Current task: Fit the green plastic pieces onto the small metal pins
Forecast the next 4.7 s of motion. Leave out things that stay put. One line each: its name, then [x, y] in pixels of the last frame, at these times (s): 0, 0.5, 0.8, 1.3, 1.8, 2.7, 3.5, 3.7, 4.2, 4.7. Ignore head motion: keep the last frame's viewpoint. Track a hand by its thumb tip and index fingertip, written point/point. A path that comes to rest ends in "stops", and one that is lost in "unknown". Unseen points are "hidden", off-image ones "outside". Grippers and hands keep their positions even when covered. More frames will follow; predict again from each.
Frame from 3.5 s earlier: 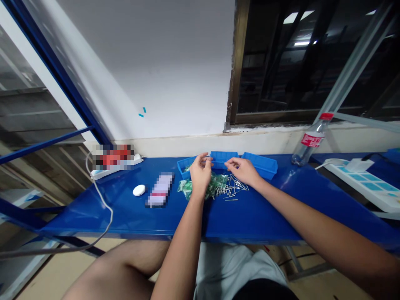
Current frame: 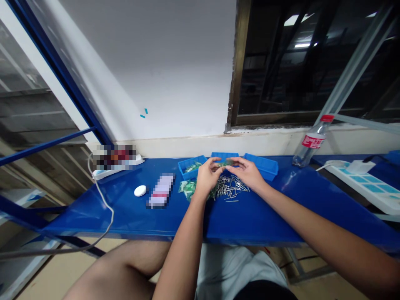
small green plastic packet: [226, 163] [227, 165] [225, 164] [229, 159] [225, 163] [205, 161] hidden hidden hidden hidden
left hand: [225, 168]/[223, 160] [231, 172]/[228, 165] [226, 168]/[226, 166] [228, 171]/[224, 162] [224, 167]/[222, 161] [201, 162]/[205, 156] [207, 164]/[210, 161] [215, 166]/[218, 163] stops
right hand: [227, 168]/[228, 161] [229, 165]/[230, 165] [231, 162]/[230, 163] [230, 165]/[233, 163] [231, 163]/[235, 158] [226, 171]/[224, 169] [224, 178]/[220, 178] stops

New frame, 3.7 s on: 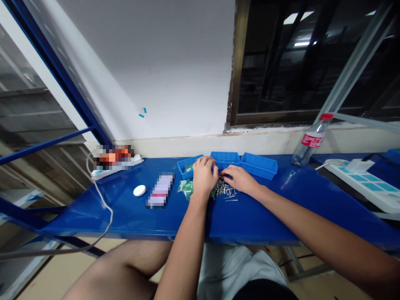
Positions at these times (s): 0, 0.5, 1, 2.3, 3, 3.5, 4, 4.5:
small metal pin: hidden hidden hidden [225, 167] [226, 169] [226, 166] [242, 157] hidden
left hand: [215, 166]/[218, 163] [216, 166]/[220, 164] [217, 167]/[220, 164] [224, 170]/[226, 167] [227, 168]/[229, 171] [223, 172]/[225, 163] [224, 169]/[224, 166] [219, 166]/[221, 166]
right hand: [223, 178]/[219, 177] [223, 178]/[219, 178] [224, 176]/[220, 177] [227, 169]/[226, 167] [228, 170]/[226, 169] [226, 171]/[227, 167] [244, 160]/[240, 158] [233, 169]/[231, 169]

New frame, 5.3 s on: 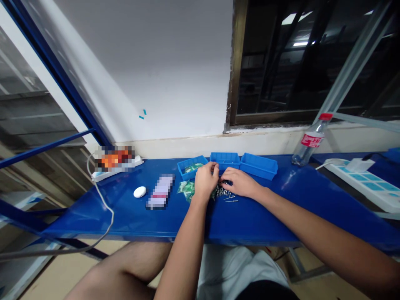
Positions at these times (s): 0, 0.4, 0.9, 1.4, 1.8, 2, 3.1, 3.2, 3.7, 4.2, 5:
left hand: [218, 166]/[220, 165] [218, 167]/[221, 167] [219, 167]/[222, 168] [219, 168]/[222, 169] [220, 169]/[223, 169] [219, 169]/[222, 169] [225, 170]/[227, 168] [225, 171]/[227, 169] [225, 169]/[226, 169] [224, 171]/[227, 169] [227, 172]/[228, 171]
right hand: [221, 185]/[220, 186] [225, 182]/[221, 183] [225, 179]/[223, 179] [224, 183]/[223, 187] [221, 185]/[222, 186] [225, 182]/[223, 183] [226, 169]/[227, 166] [226, 169]/[227, 166] [228, 172]/[225, 167] [228, 169]/[226, 168] [231, 169]/[228, 165]

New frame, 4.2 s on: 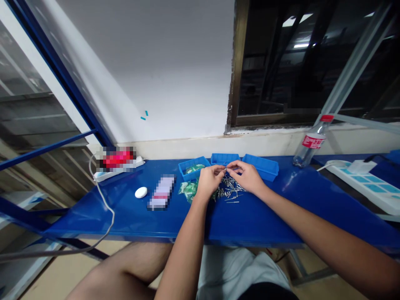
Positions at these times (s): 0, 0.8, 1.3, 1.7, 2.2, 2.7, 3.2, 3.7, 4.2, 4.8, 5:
small metal pin: [226, 168] [231, 166] [233, 163] [233, 160] [236, 159] [239, 156] hidden hidden hidden hidden hidden
left hand: [225, 172]/[228, 170] [228, 173]/[229, 172] [232, 186]/[232, 180] [228, 184]/[232, 181] [228, 184]/[231, 181] [228, 184]/[231, 181] [227, 176]/[230, 175] [224, 175]/[228, 172] [226, 173]/[227, 166] [224, 173]/[223, 160] [226, 175]/[226, 163]
right hand: [228, 170]/[227, 169] [232, 170]/[229, 166] [235, 167]/[231, 163] [236, 165]/[231, 161] [238, 164]/[233, 158] [241, 160]/[236, 156] [238, 164]/[234, 164] [230, 172]/[228, 173] [232, 174]/[229, 167] [227, 173]/[226, 172] [229, 171]/[229, 174]

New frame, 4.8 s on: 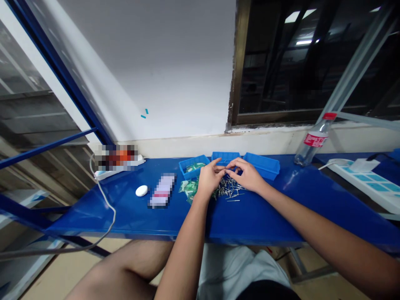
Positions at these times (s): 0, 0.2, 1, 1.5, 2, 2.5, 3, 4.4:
small metal pin: [225, 168] [227, 171] [228, 165] [230, 161] [232, 159] [229, 157] [234, 155] hidden
left hand: [225, 172]/[224, 159] [226, 174]/[227, 162] [228, 167]/[225, 158] [226, 166]/[227, 163] [232, 183]/[232, 179] [227, 182]/[231, 180] [225, 182]/[229, 182] [224, 173]/[224, 169]
right hand: [227, 172]/[227, 170] [230, 170]/[230, 172] [228, 169]/[228, 169] [231, 164]/[229, 167] [232, 162]/[231, 165] [230, 160]/[229, 164] [233, 159]/[233, 162] [234, 164]/[233, 163]

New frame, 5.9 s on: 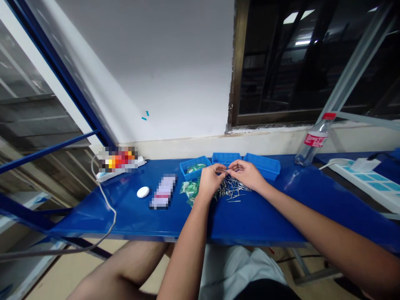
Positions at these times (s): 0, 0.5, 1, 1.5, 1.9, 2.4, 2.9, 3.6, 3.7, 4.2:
small metal pin: [227, 170] [243, 157] hidden hidden hidden hidden hidden hidden hidden hidden
left hand: [225, 174]/[228, 170] [235, 179]/[233, 174] [228, 183]/[231, 180] [226, 182]/[231, 181] [230, 184]/[230, 182] [231, 184]/[231, 181] [227, 184]/[233, 183] [228, 174]/[230, 172] [227, 173]/[229, 171] [226, 170]/[227, 165]
right hand: [228, 171]/[229, 169] [245, 161]/[241, 158] [249, 160]/[249, 161] [235, 166]/[233, 166] [232, 169]/[229, 169] [232, 168]/[229, 168] [232, 168]/[229, 168] [232, 169]/[228, 168] [232, 169]/[228, 168] [232, 173]/[229, 166]

